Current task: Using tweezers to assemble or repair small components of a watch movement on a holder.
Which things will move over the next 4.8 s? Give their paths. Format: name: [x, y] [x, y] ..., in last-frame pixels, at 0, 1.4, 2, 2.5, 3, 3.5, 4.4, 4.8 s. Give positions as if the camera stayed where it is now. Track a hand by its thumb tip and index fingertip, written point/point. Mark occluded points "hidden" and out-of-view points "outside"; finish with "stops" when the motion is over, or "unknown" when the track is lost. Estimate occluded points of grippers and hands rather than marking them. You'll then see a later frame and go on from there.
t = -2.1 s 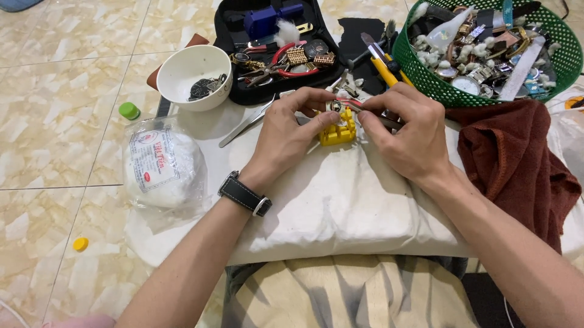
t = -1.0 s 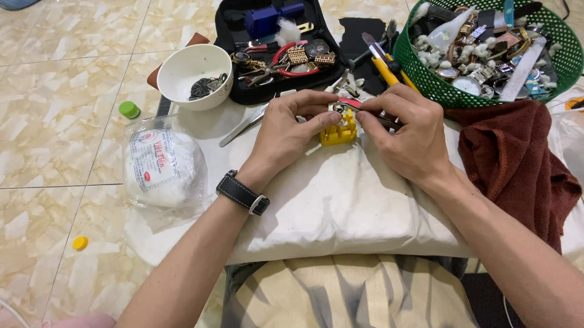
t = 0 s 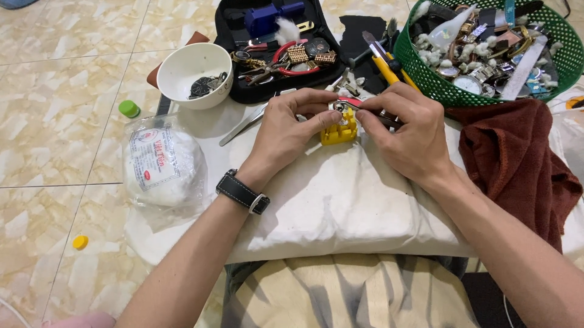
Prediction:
small round watch movement: [339, 108] [339, 108] [339, 107] [338, 107] [338, 109] [338, 107] [328, 95] [330, 96]
left hand: [341, 115]/[339, 97] [342, 116]/[340, 96] [341, 115]/[339, 97] [341, 115]/[338, 97] [342, 116]/[340, 97] [341, 115]/[339, 97] [332, 104]/[328, 84] [333, 104]/[328, 86]
right hand: [364, 109]/[360, 105] [364, 111]/[361, 105] [364, 110]/[362, 103] [362, 111]/[362, 101] [364, 113]/[362, 104] [362, 113]/[361, 103] [378, 114]/[373, 114] [373, 115]/[370, 117]

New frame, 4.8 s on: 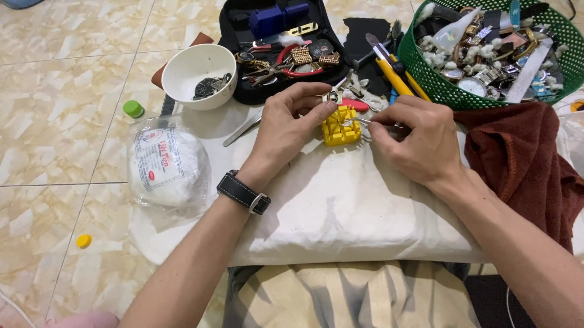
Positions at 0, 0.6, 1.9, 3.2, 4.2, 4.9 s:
dark metal tweezers: [383, 126] [384, 124] [370, 113] [369, 115] [381, 115] [370, 115]
right hand: [376, 116]/[373, 118] [381, 116]/[377, 119] [371, 110]/[366, 112] [368, 112]/[365, 114] [367, 112]/[364, 108] [367, 108]/[359, 109]

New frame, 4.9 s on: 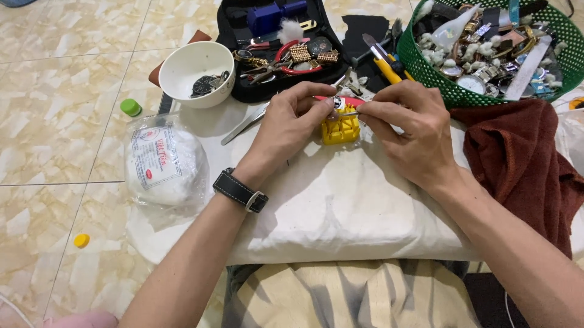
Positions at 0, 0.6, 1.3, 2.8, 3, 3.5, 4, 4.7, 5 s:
small round watch movement: [337, 102] [329, 91] [331, 92] [341, 104] stops
dark metal tweezers: [370, 113] [368, 121] [367, 121] [380, 109] [380, 110] stops
left hand: [334, 104]/[339, 89] [326, 97]/[326, 82] [329, 96]/[325, 81] [333, 104]/[343, 92] stops
right hand: [367, 106]/[359, 107] [361, 119]/[357, 116] [357, 119]/[352, 112] [372, 104]/[365, 99] stops

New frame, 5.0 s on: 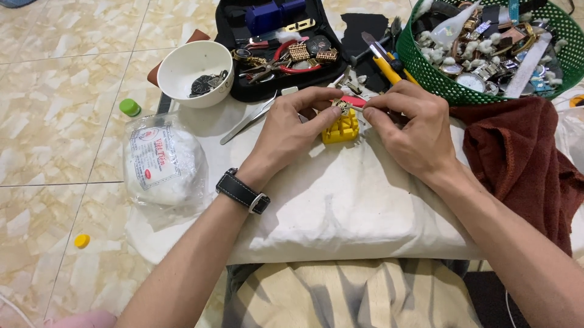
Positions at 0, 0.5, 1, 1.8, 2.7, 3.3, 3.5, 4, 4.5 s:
left hand: [339, 109]/[342, 94] [337, 109]/[340, 95] [337, 109]/[340, 94] [342, 113]/[343, 99] [339, 112]/[347, 97] [338, 114]/[348, 98] [343, 123]/[348, 99] [346, 127]/[349, 101] [344, 122]/[349, 100]
right hand: [375, 106]/[366, 103] [362, 116]/[363, 104] [352, 119]/[352, 105] [352, 118]/[349, 101] [355, 118]/[352, 103] stops

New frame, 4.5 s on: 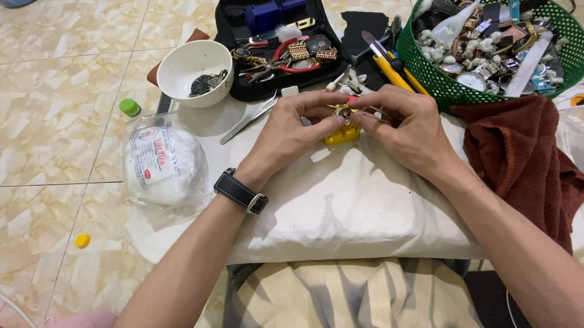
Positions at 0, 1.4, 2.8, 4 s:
small round watch movement: [344, 113] [346, 113] [335, 97] [337, 97]
left hand: [345, 121]/[349, 99] [343, 115]/[347, 99] [329, 97]/[336, 80] [334, 100]/[335, 80]
right hand: [355, 119]/[352, 105] [357, 120]/[351, 109] [364, 110]/[364, 108] [372, 105]/[366, 91]

